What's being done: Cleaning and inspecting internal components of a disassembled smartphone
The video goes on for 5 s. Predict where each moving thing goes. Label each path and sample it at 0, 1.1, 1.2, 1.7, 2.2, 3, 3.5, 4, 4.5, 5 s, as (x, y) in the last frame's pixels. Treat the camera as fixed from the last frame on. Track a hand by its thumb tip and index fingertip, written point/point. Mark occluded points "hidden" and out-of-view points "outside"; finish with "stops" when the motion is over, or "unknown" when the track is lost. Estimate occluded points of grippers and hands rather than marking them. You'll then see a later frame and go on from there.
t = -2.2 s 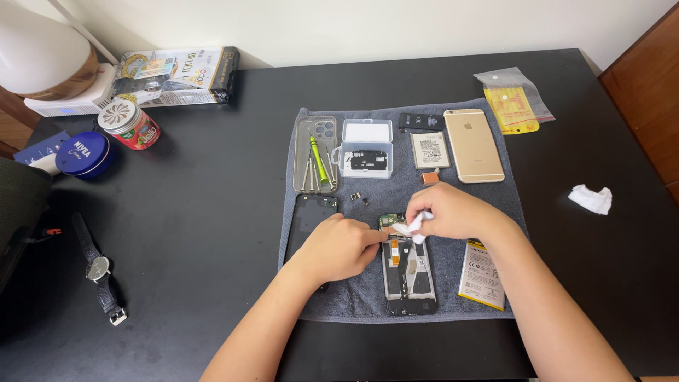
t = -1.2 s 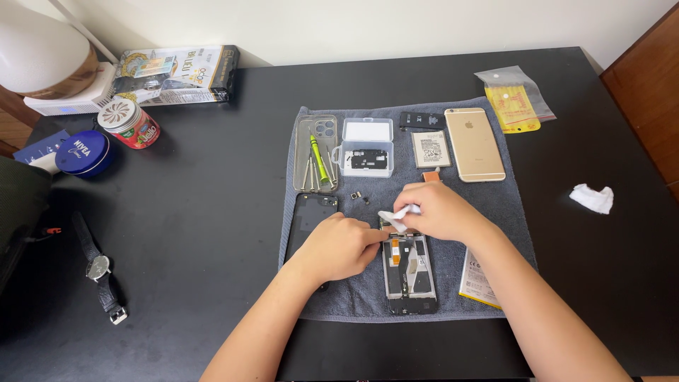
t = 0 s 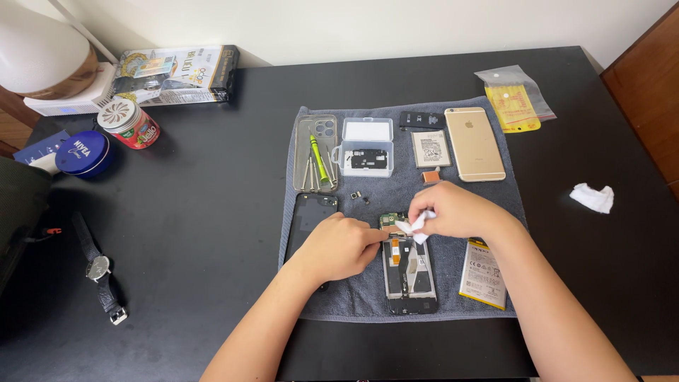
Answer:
white cleaning wipe: (416, 225) (415, 225) (412, 219) (413, 224) (400, 220) (423, 189) (415, 213) (416, 213) (416, 222) (409, 218)
right hand: (420, 228)/(419, 229) (419, 226)/(418, 228) (417, 220)/(416, 222) (417, 226)/(417, 227) (407, 220)/(403, 221) (428, 191)/(422, 185) (419, 210)/(414, 211) (420, 211)/(415, 213) (418, 223)/(414, 221) (415, 220)/(411, 220)

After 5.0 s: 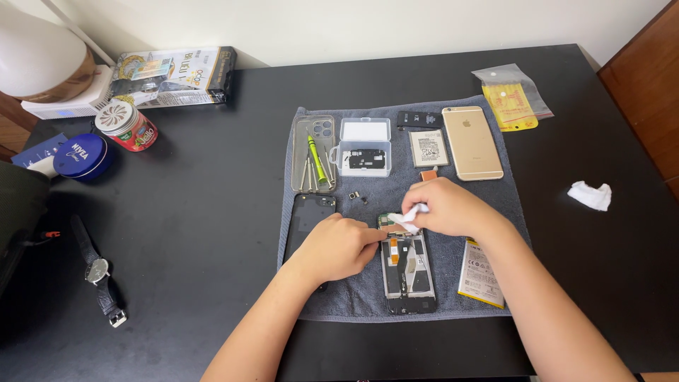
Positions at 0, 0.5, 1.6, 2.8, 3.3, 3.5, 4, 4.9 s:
white cleaning wipe: (407, 218) (397, 220) (412, 219) (413, 223) (406, 222) (405, 223) (411, 219) (394, 220)
right hand: (413, 219)/(409, 219) (405, 220)/(399, 221) (418, 221)/(417, 221) (418, 224)/(418, 225) (412, 222)/(411, 224) (412, 222)/(409, 226) (417, 220)/(417, 221) (401, 219)/(395, 221)

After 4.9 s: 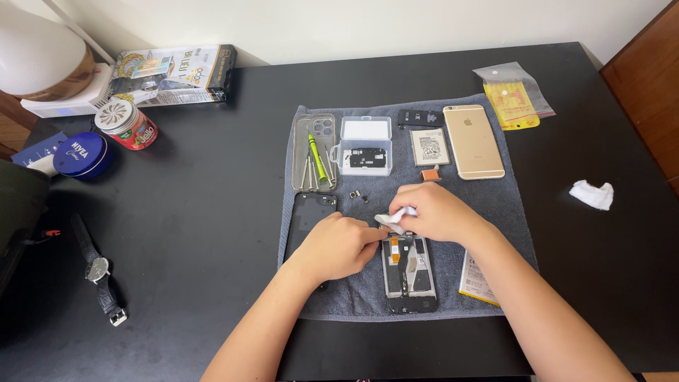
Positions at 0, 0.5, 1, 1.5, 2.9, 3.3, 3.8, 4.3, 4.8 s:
white cleaning wipe: (395, 219) (391, 221) (397, 222) (412, 218) (396, 221) (405, 218) (413, 222) (410, 221) (398, 221)
right hand: (402, 218)/(396, 220) (398, 221)/(389, 223) (403, 223)/(397, 225) (419, 217)/(417, 221) (404, 220)/(397, 223) (413, 220)/(408, 223) (420, 223)/(419, 224) (417, 219)/(413, 223) (402, 221)/(397, 223)

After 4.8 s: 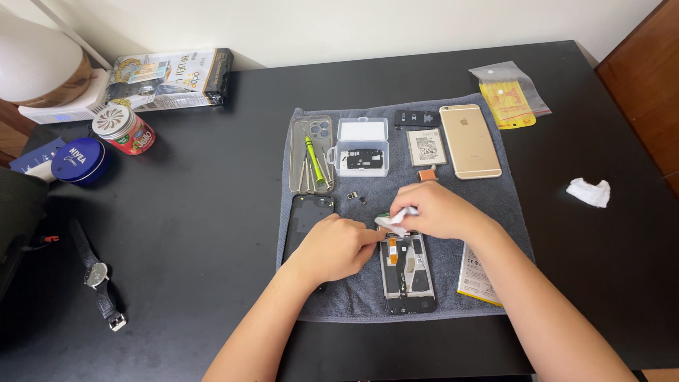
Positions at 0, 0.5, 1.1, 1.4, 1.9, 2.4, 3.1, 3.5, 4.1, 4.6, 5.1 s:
white cleaning wipe: (396, 221) (397, 219) (411, 217) (412, 221) (399, 221) (394, 222) (410, 219) (401, 222) (393, 221) (401, 221) (408, 222)
right hand: (400, 221)/(395, 223) (403, 219)/(398, 222) (419, 216)/(416, 221) (419, 219)/(416, 223) (406, 221)/(402, 225) (400, 222)/(395, 225) (416, 218)/(414, 221) (408, 222)/(404, 226) (398, 220)/(393, 223) (408, 220)/(404, 223) (415, 222)/(411, 225)

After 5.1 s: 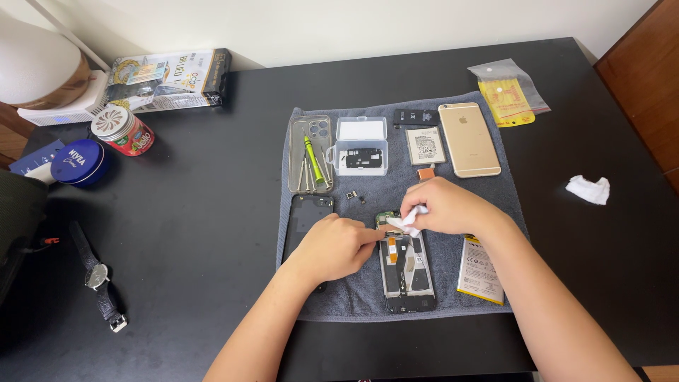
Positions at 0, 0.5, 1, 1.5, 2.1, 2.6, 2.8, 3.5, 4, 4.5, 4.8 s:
white cleaning wipe: (407, 221) (407, 219) (394, 218) (397, 219) (400, 220) (411, 218) (411, 220) (407, 219) (399, 219) (419, 185) (402, 186)
left hand: (371, 243)/(386, 237) (371, 243)/(387, 237) (371, 243)/(386, 238) (371, 243)/(386, 238) (371, 243)/(384, 237) (370, 241)/(386, 237) (371, 242)/(386, 236) (371, 242)/(386, 237) (371, 242)/(385, 239) (371, 246)/(379, 243) (353, 217)/(350, 222)
right hand: (414, 221)/(411, 224) (413, 218)/(409, 221) (400, 217)/(393, 219) (404, 218)/(397, 221) (406, 221)/(404, 224) (419, 218)/(417, 220) (419, 220)/(417, 223) (414, 220)/(411, 222) (406, 220)/(403, 223) (426, 186)/(418, 174) (412, 193)/(414, 181)

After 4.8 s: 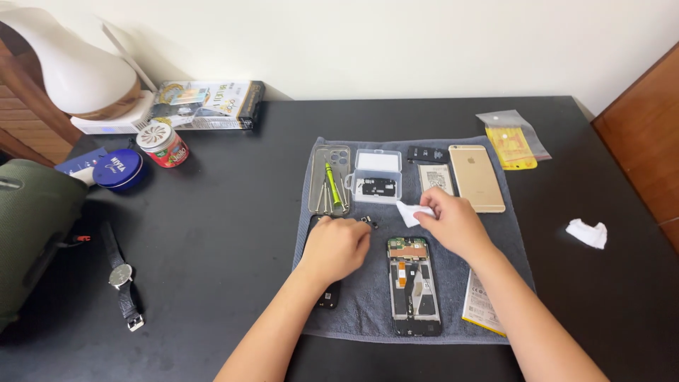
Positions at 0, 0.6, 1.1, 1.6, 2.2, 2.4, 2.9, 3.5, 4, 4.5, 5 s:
small black phone camera module: (366, 220) (366, 220) hidden hidden (389, 232) (389, 232) (388, 234) (387, 231) (389, 229) (399, 240) (392, 242)
left hand: (365, 238)/(362, 243) (361, 229)/(356, 217) (362, 230)/(358, 224) (369, 229)/(370, 227) (385, 237)/(388, 232) (385, 239)/(388, 232) (386, 240)/(392, 230) (385, 232)/(392, 226) (387, 235)/(387, 227) (371, 236)/(375, 234) (375, 246)/(376, 248)
right hand: (421, 221)/(423, 210) (430, 216)/(422, 196) (442, 213)/(427, 201) (425, 214)/(414, 204) (396, 231)/(397, 238) (395, 230)/(397, 239) (394, 231)/(398, 239) (394, 231)/(395, 234) (394, 230)/(390, 232) (400, 240)/(403, 243) (398, 243)/(405, 250)

